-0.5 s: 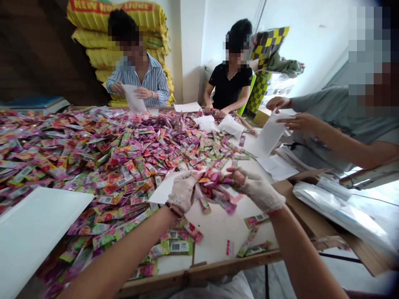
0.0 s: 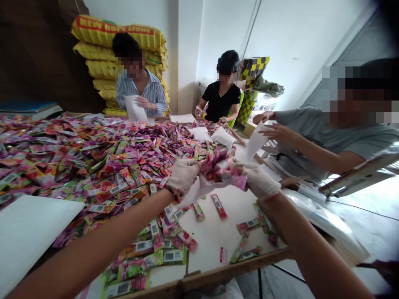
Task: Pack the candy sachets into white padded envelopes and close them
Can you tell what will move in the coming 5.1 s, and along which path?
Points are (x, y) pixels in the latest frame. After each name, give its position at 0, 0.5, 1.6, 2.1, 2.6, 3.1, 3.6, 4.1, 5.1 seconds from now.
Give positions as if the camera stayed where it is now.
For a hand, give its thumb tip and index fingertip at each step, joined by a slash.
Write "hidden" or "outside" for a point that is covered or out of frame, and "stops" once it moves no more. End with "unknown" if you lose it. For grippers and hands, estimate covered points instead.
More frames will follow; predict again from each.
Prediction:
white padded envelope: (198, 189) (209, 180) (201, 198) (197, 204) (194, 209) (192, 206) (192, 210) (190, 200) (232, 148)
left hand: (206, 163)/(201, 172) (211, 158)/(199, 164) (224, 229)/(221, 233) unknown
right hand: (229, 172)/(233, 176) (237, 163)/(243, 170) unknown

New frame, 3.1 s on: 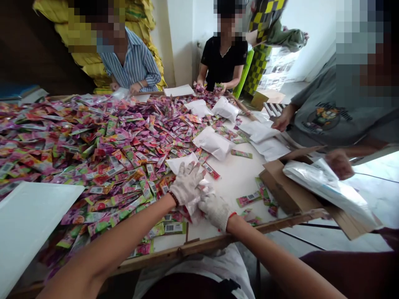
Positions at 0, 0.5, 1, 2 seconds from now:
white padded envelope: (190, 184) (189, 188) (187, 179) (231, 120)
white adhesive backing strip: hidden (190, 273) (118, 273) (118, 273)
left hand: (202, 191)/(205, 176) (186, 205)/(197, 187) (173, 204)/(173, 208) (167, 183)/(162, 175)
right hand: (202, 209)/(201, 209) (209, 243)/(198, 238) (208, 199)/(208, 203) (191, 159)/(190, 152)

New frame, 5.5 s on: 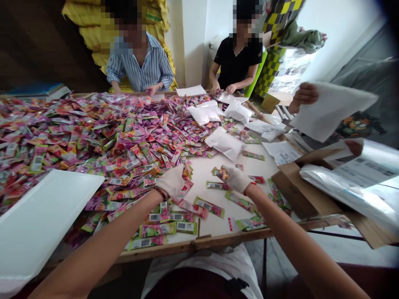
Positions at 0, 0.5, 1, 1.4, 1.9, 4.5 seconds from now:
bunch of candy sachets: (221, 174) (211, 181) (214, 192) (208, 201) (158, 228) (205, 177)
left hand: (183, 180)/(184, 174) (190, 186)/(192, 182) (187, 188)/(186, 186) (197, 205)/(198, 203) (142, 173)/(138, 171) (197, 198)/(199, 195)
right hand: (221, 178)/(220, 171) (215, 188)/(214, 181) (214, 199)/(214, 195) (216, 203)/(216, 200) (161, 228)/(159, 223) unknown

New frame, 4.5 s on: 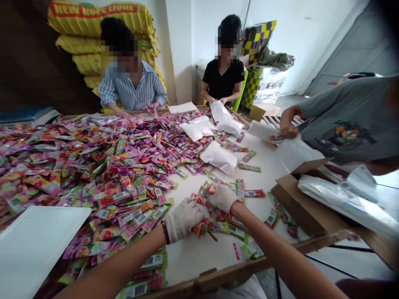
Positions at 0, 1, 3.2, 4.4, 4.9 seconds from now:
bunch of candy sachets: (204, 198) (231, 171) (208, 225) hidden (212, 241)
white padded envelope: (34, 245) (34, 245) (21, 272) (172, 203) (173, 199)
left hand: (198, 223)/(199, 219) (188, 165)/(185, 164) outside (193, 217)/(195, 215) (198, 213)/(198, 215)

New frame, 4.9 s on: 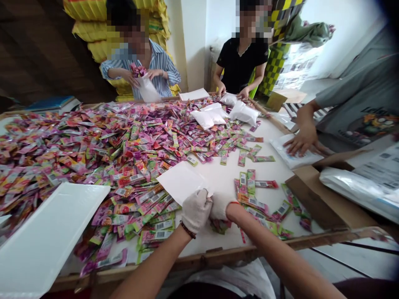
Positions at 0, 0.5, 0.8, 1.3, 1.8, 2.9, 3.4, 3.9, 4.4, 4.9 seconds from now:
bunch of candy sachets: (219, 224) (217, 225) (216, 220) (222, 185) (230, 139) hidden hidden hidden hidden hidden
white padded envelope: (183, 184) (182, 184) (180, 186) (184, 178) (216, 161) (190, 177) (193, 196) (183, 190) (185, 193) (197, 194)
left hand: (207, 198)/(206, 200) (210, 203)/(213, 199) (215, 195)/(215, 202) (211, 156)/(203, 167) (205, 141)/(201, 147) (212, 199)/(213, 202) (193, 175)/(191, 167) (193, 183)/(193, 173) (208, 213)/(206, 187) (207, 207)/(215, 197)
right hand: (203, 201)/(205, 196) (212, 205)/(212, 205) (208, 200)/(209, 201) unknown

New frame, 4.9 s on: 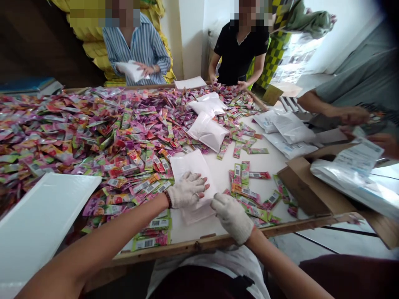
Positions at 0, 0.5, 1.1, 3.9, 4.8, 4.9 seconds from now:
white padded envelope: (192, 184) (197, 185) (197, 176) hidden hidden hidden
bunch of candy sachets: hidden hidden hidden hidden (180, 147) (178, 129)
left hand: (202, 197)/(209, 188) (200, 202)/(210, 193) (181, 198)/(180, 203) (189, 160)/(185, 150) (180, 145)/(180, 136) (174, 130)/(174, 123)
right hand: (215, 207)/(213, 208) (199, 247)/(198, 246) (217, 196)/(216, 198) unknown

